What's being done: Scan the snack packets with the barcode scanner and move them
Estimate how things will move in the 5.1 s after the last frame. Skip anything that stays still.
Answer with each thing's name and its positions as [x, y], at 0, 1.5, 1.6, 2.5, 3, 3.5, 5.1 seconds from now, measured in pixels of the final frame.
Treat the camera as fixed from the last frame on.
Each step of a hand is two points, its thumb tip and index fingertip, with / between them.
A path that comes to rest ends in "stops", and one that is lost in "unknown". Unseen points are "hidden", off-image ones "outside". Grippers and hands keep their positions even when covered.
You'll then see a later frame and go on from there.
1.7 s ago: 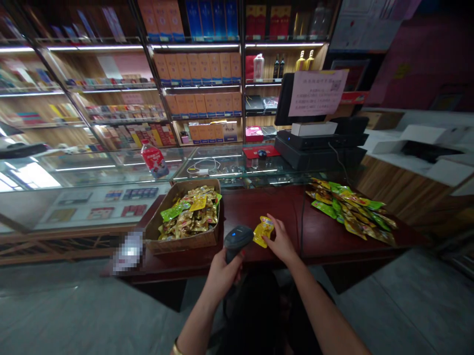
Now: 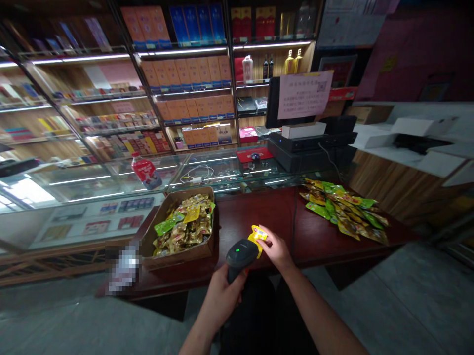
handheld barcode scanner: [240, 257] [234, 259] [235, 261] [236, 268] [236, 258] [233, 251] [224, 262]
yellow snack packet: [257, 239] [199, 227] stops
gold foil snack packet: hidden [291, 201] [280, 212] [262, 237] [258, 233] [254, 238] hidden
left hand: [249, 268]/[244, 278] [243, 269]/[239, 283] [244, 270]/[239, 283] [242, 283]/[241, 284] [244, 270]/[240, 278] [241, 262]/[236, 272] [233, 270]/[230, 287]
right hand: [259, 239]/[259, 226] [277, 209]/[282, 205] [272, 219]/[271, 215] [258, 240]/[262, 231] [259, 238]/[258, 225] [256, 243]/[253, 226] [283, 207]/[287, 205]

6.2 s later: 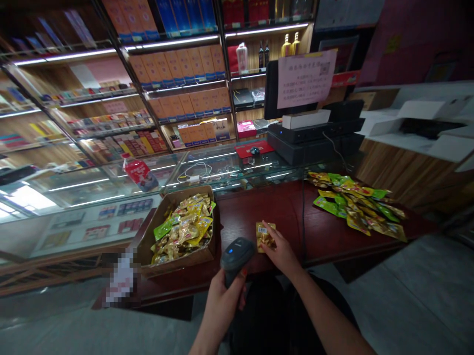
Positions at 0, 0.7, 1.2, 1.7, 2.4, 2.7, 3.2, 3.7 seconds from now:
handheld barcode scanner: [236, 257] [239, 258] [218, 266] [225, 264] [231, 270] [234, 263] [240, 259] [242, 255]
gold foil snack packet: [265, 236] [264, 236] [208, 206] hidden hidden hidden hidden hidden
green snack packet: [327, 205] [327, 205] [327, 205] [327, 205] [270, 229] [265, 239] stops
left hand: [249, 269]/[243, 282] [250, 268]/[243, 286] [231, 276]/[229, 298] [236, 275]/[234, 297] [245, 282]/[239, 302] [248, 274]/[243, 292] [253, 270]/[246, 287] [254, 266]/[248, 284]
right hand: [263, 243]/[265, 220] [261, 245]/[262, 223] [205, 217]/[219, 191] [297, 201]/[315, 197] [272, 227]/[271, 218] [266, 236]/[265, 223] [263, 234]/[262, 219] [263, 235]/[260, 219]

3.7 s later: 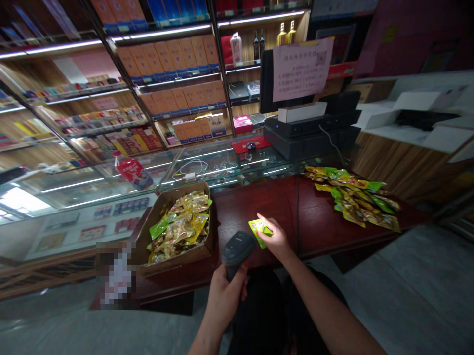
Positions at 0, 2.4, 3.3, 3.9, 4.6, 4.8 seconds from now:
handheld barcode scanner: [238, 251] [233, 275] [235, 272] [235, 263] [240, 260] [242, 255]
green snack packet: [260, 232] [169, 220] stops
gold foil snack packet: hidden [285, 219] [263, 233] stops
left hand: [250, 262]/[244, 280] [246, 289]/[242, 306] [250, 284]/[243, 299] [249, 273]/[243, 291] [251, 270]/[246, 286] [253, 264]/[248, 278]
right hand: [260, 231]/[257, 215] [291, 222]/[288, 208] [268, 236]/[262, 224] [261, 241]/[261, 221] stops

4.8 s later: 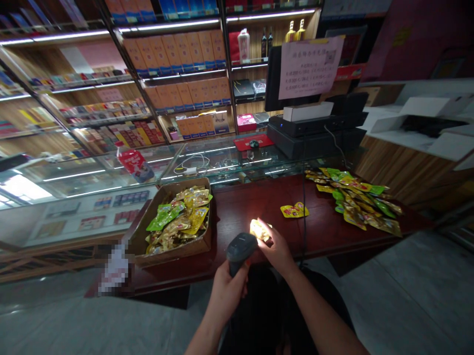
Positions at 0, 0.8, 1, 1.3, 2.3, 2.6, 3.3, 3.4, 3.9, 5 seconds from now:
handheld barcode scanner: [241, 250] [242, 248] [243, 249] [245, 253] [213, 271] [224, 270] [242, 259] [243, 257] [243, 256] hidden
yellow snack packet: [295, 211] [295, 211] [295, 211] [295, 211] [295, 211] [290, 210] [274, 217] [273, 219] [272, 219] [196, 219]
left hand: [251, 260]/[245, 273] [253, 259]/[247, 272] [254, 260]/[248, 274] [255, 266]/[246, 278] [226, 283]/[222, 301] [237, 285]/[231, 297] [255, 275]/[248, 285] [256, 272]/[248, 282] [254, 269]/[247, 278] unknown
right hand: [260, 240]/[257, 219] [260, 237]/[258, 223] [261, 237]/[258, 223] [261, 237]/[258, 222] [217, 195]/[220, 184] [287, 209]/[293, 198] [276, 220]/[272, 220] [275, 221]/[270, 221] [275, 223]/[270, 222] [303, 177]/[311, 170]

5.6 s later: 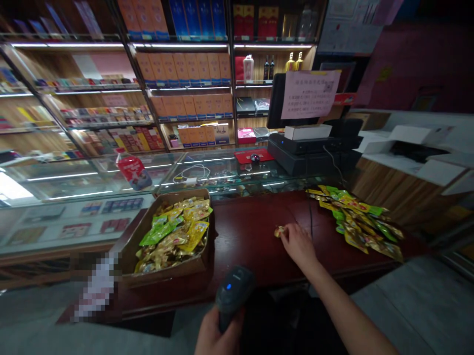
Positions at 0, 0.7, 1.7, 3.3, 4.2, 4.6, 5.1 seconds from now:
handheld barcode scanner: [233, 293] [238, 290] [245, 279] hidden [236, 287] [240, 283] [238, 280]
gold foil snack packet: [281, 232] [273, 238] [272, 243] hidden hidden hidden hidden
gold foil snack packet: hidden hidden hidden [286, 214] [269, 250] [264, 248] [263, 248]
left hand: [247, 309]/[238, 323] [252, 309]/[244, 322] [260, 295]/[251, 313] unknown
right hand: [283, 231]/[285, 229] [278, 243]/[276, 235] [273, 245]/[273, 243] [277, 226]/[278, 221] [265, 255]/[271, 235] [270, 251]/[266, 233] [268, 252]/[265, 233]

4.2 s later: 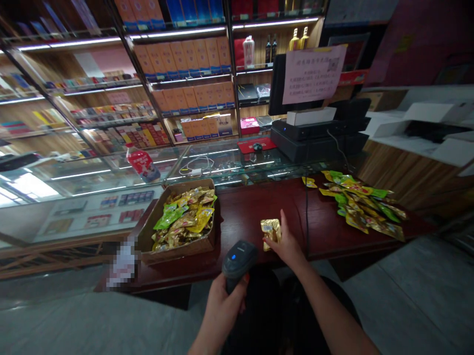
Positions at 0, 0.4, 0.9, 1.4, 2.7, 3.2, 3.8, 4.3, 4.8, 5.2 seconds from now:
handheld barcode scanner: [238, 262] [241, 259] [240, 256] [223, 262] [231, 238] [233, 239] [243, 251] [247, 251] stops
gold foil snack packet: [270, 233] [265, 231] [265, 231] [226, 200] hidden hidden hidden hidden hidden hidden
yellow snack packet: [309, 182] [309, 182] [309, 182] [309, 182] [273, 225] [273, 231] [267, 229] stops
left hand: [251, 276]/[243, 287] [254, 271]/[247, 283] [252, 267]/[245, 283] [235, 272]/[230, 289] [240, 243]/[236, 254] [241, 246]/[237, 255] [249, 265]/[245, 272] [253, 267]/[249, 277] [256, 268]/[251, 278] [259, 265]/[252, 276]
right hand: [266, 237]/[273, 219] [271, 234]/[267, 218] [269, 234]/[266, 218] [227, 201]/[235, 187] [278, 221]/[281, 212] [279, 230]/[281, 220] [274, 229]/[277, 214] [273, 230]/[275, 217] stops

